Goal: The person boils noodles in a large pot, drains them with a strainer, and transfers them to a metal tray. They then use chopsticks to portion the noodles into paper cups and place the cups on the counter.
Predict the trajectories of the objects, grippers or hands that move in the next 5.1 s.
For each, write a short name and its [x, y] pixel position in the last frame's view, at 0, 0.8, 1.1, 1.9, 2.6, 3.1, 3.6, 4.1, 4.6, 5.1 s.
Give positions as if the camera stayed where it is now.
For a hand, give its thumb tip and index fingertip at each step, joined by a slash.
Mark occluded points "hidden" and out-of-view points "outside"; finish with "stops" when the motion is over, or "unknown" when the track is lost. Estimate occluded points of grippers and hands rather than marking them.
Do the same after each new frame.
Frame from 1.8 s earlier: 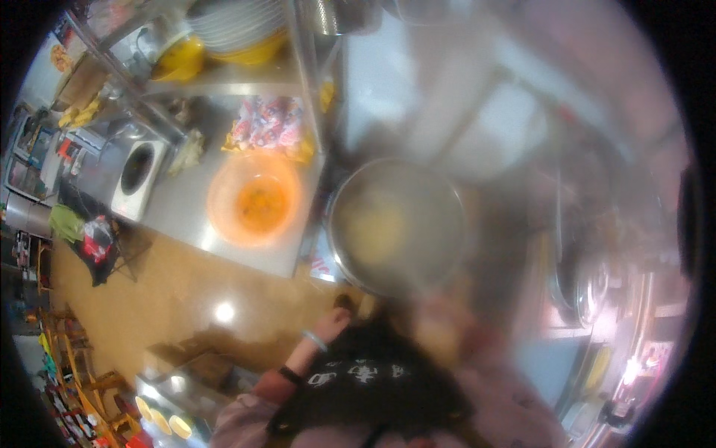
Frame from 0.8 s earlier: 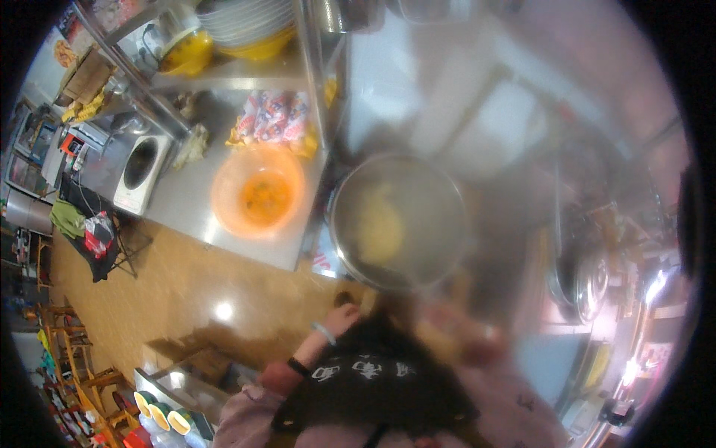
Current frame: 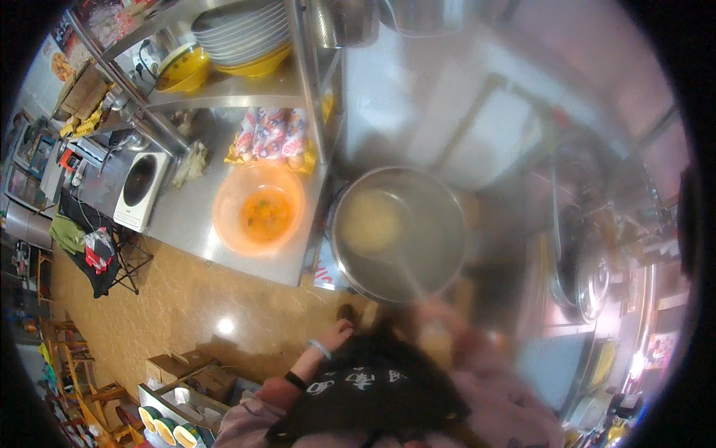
long-handled metal mesh strainer: [380, 237] [405, 250] [399, 257] [416, 243] [410, 244] [410, 238] [421, 230] [423, 242] [419, 246] [412, 245]
large batch of yellow noodles: [371, 222] [401, 226] [395, 243] [414, 214] [409, 226] [411, 218] [420, 210] [422, 216] [419, 213] [411, 230]
left hand: [350, 331]/[350, 328] [425, 337]/[423, 343] [417, 316]/[414, 325] [431, 314]/[427, 320] [426, 310]/[423, 315] [426, 313]/[425, 317] [431, 312]/[428, 318] [432, 316]/[428, 321] [434, 307]/[433, 313] [428, 310]/[429, 317]
right hand: [419, 307]/[415, 300] [412, 365]/[413, 352] [410, 347]/[410, 326] [422, 345]/[425, 329] [417, 341]/[417, 325] [415, 341]/[415, 324] [418, 342]/[422, 319] [419, 347]/[422, 327] [419, 340]/[425, 317] [416, 342]/[419, 319]

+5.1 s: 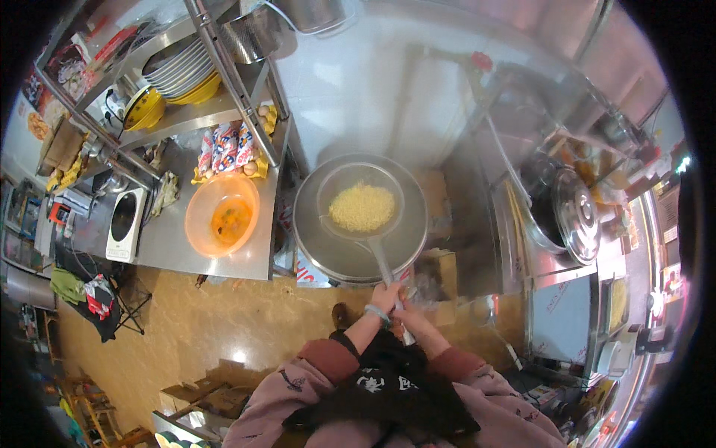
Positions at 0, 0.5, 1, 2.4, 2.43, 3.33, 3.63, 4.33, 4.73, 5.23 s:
long-handled metal mesh strainer: [366, 221] [369, 214] [389, 195] [370, 195] [368, 197] [371, 214] [383, 120] [374, 197] [382, 140] [376, 163]
large batch of yellow noodles: [361, 207] [367, 185] [379, 167] [361, 149] [360, 154] [361, 199] [364, 82] [358, 176] [362, 100] [353, 133]
left hand: [397, 283]/[402, 290] [407, 273]/[408, 280] [350, 213]/[331, 197] [401, 258]/[400, 271] [399, 257]/[399, 270] [402, 264]/[403, 272] [438, 230]/[432, 238] [416, 262]/[416, 269] [429, 240]/[428, 244] [418, 253]/[416, 258]
right hand: [390, 316]/[391, 294] [398, 311]/[398, 291] [431, 323]/[430, 312] [397, 313]/[393, 301] [395, 311]/[390, 297] [396, 314]/[394, 306] [423, 306]/[420, 294] [411, 318]/[407, 303] [419, 303]/[415, 287] [416, 313]/[408, 283]

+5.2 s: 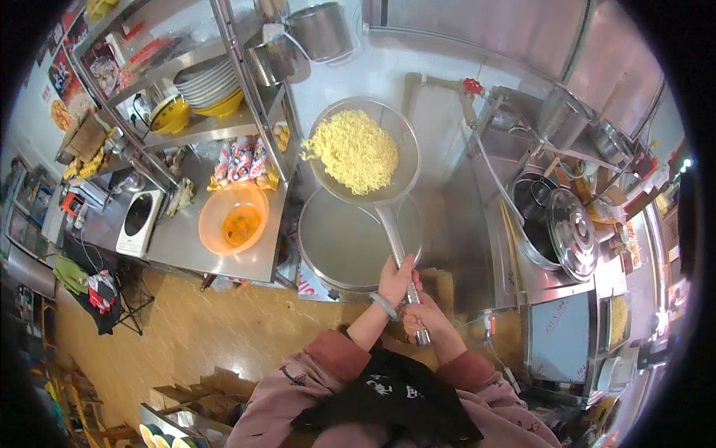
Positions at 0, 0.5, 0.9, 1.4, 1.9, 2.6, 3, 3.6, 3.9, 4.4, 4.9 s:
long-handled metal mesh strainer: [373, 177] [359, 226] [394, 235] [628, 309] [637, 328] [629, 275] [418, 205] [384, 249] [361, 254] [378, 258] [358, 234]
large batch of yellow noodles: [354, 150] [350, 212] [385, 220] [631, 295] [632, 322] hidden hidden hidden hidden hidden hidden
left hand: [408, 258]/[407, 264] [388, 278]/[391, 285] [411, 325]/[415, 325] [437, 336]/[434, 333] [461, 336]/[456, 334] [462, 382]/[456, 379] [405, 361]/[404, 366] [330, 337]/[334, 336] [330, 332]/[332, 329] [314, 325]/[314, 323] [306, 325]/[307, 323]
right hand: [404, 313]/[399, 287] [385, 319]/[384, 295] [425, 352]/[423, 349] [586, 398]/[586, 390] [614, 354]/[612, 359] [601, 369]/[599, 363] [464, 296]/[467, 283] [417, 301]/[421, 307] [385, 294]/[384, 295] [376, 293]/[377, 296] [384, 297]/[384, 297]

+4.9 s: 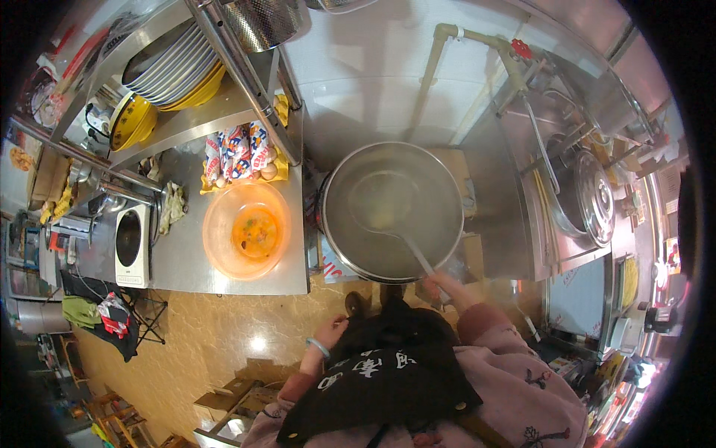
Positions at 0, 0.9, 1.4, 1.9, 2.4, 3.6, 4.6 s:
long-handled metal mesh strainer: [387, 213] [392, 207] [438, 194] [424, 214] [386, 225] [427, 182] [401, 237]
small clump of yellow noodles: [381, 216] [394, 211] [420, 197] [416, 208] hidden [401, 162] [389, 228]
left hand: [347, 323]/[345, 318] [346, 325]/[344, 322] [353, 323]/[349, 318] [355, 332]/[351, 327] [363, 337]/[357, 333] [367, 353]/[362, 347] [401, 340]/[397, 335]
right hand: [425, 280]/[425, 280] [418, 274]/[420, 273] [498, 267]/[497, 262] [483, 263]/[488, 260] [425, 257]/[429, 259] [443, 305]/[441, 308] [435, 321]/[436, 323]

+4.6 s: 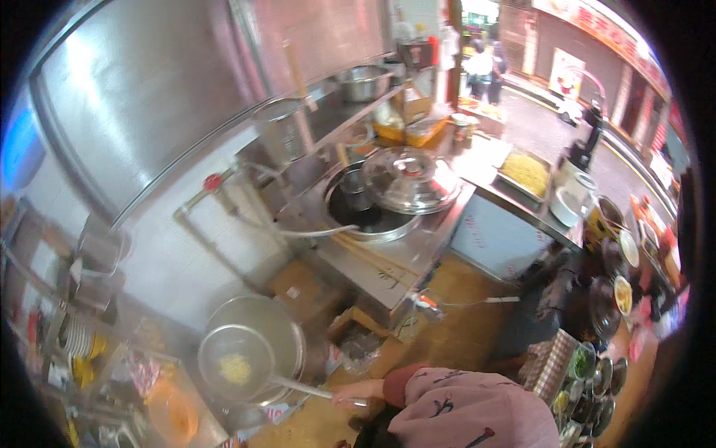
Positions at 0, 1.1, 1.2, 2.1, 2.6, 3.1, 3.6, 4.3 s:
long-handled metal mesh strainer: [248, 368] [244, 347] [200, 312] [229, 325] [280, 327] [541, 165] [539, 156] [376, 245]
small clump of yellow noodles: [234, 368] [223, 342] [178, 307] [201, 314] [257, 316] [539, 152] hidden hidden
left hand: [338, 430]/[338, 428] [299, 364]/[311, 367] [278, 352]/[291, 358] [304, 362]/[314, 369] [345, 402]/[357, 401] [359, 364]/[363, 366] [376, 360]/[380, 361] [375, 377]/[380, 377]
right hand: [334, 404]/[338, 405] [314, 394]/[306, 375] [299, 384]/[291, 365] [321, 394]/[307, 371] [388, 398]/[379, 394] [554, 249]/[555, 243] [556, 211]/[560, 209] [481, 308]/[471, 302]

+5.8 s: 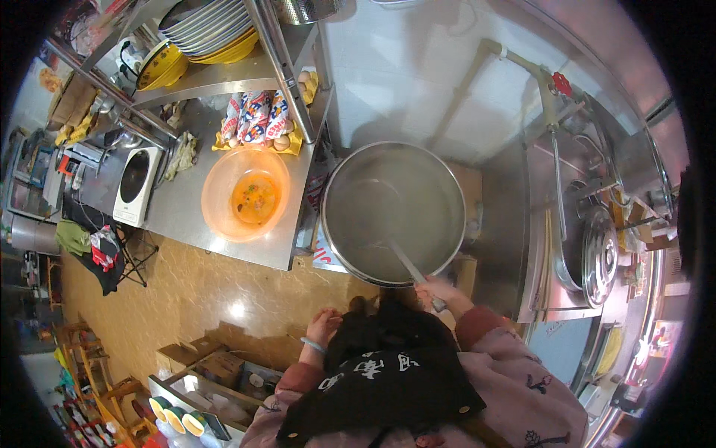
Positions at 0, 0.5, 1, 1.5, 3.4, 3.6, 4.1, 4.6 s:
long-handled metal mesh strainer: [375, 224] [425, 198] [413, 224] [385, 225] [446, 205] [448, 200] [422, 198] [428, 231]
left hand: [329, 310]/[333, 309] [340, 299]/[345, 300] [332, 309]/[335, 309] [328, 315]/[332, 314] [357, 279]/[358, 282] [358, 280]/[360, 283] [387, 322]/[391, 324] [405, 321]/[413, 324]
right hand: [415, 287]/[416, 287] [502, 261]/[503, 254] [496, 254]/[501, 256] [427, 253]/[432, 256] [474, 325]/[475, 317] [470, 328]/[472, 316] [419, 322]/[428, 313] [404, 329]/[396, 330]

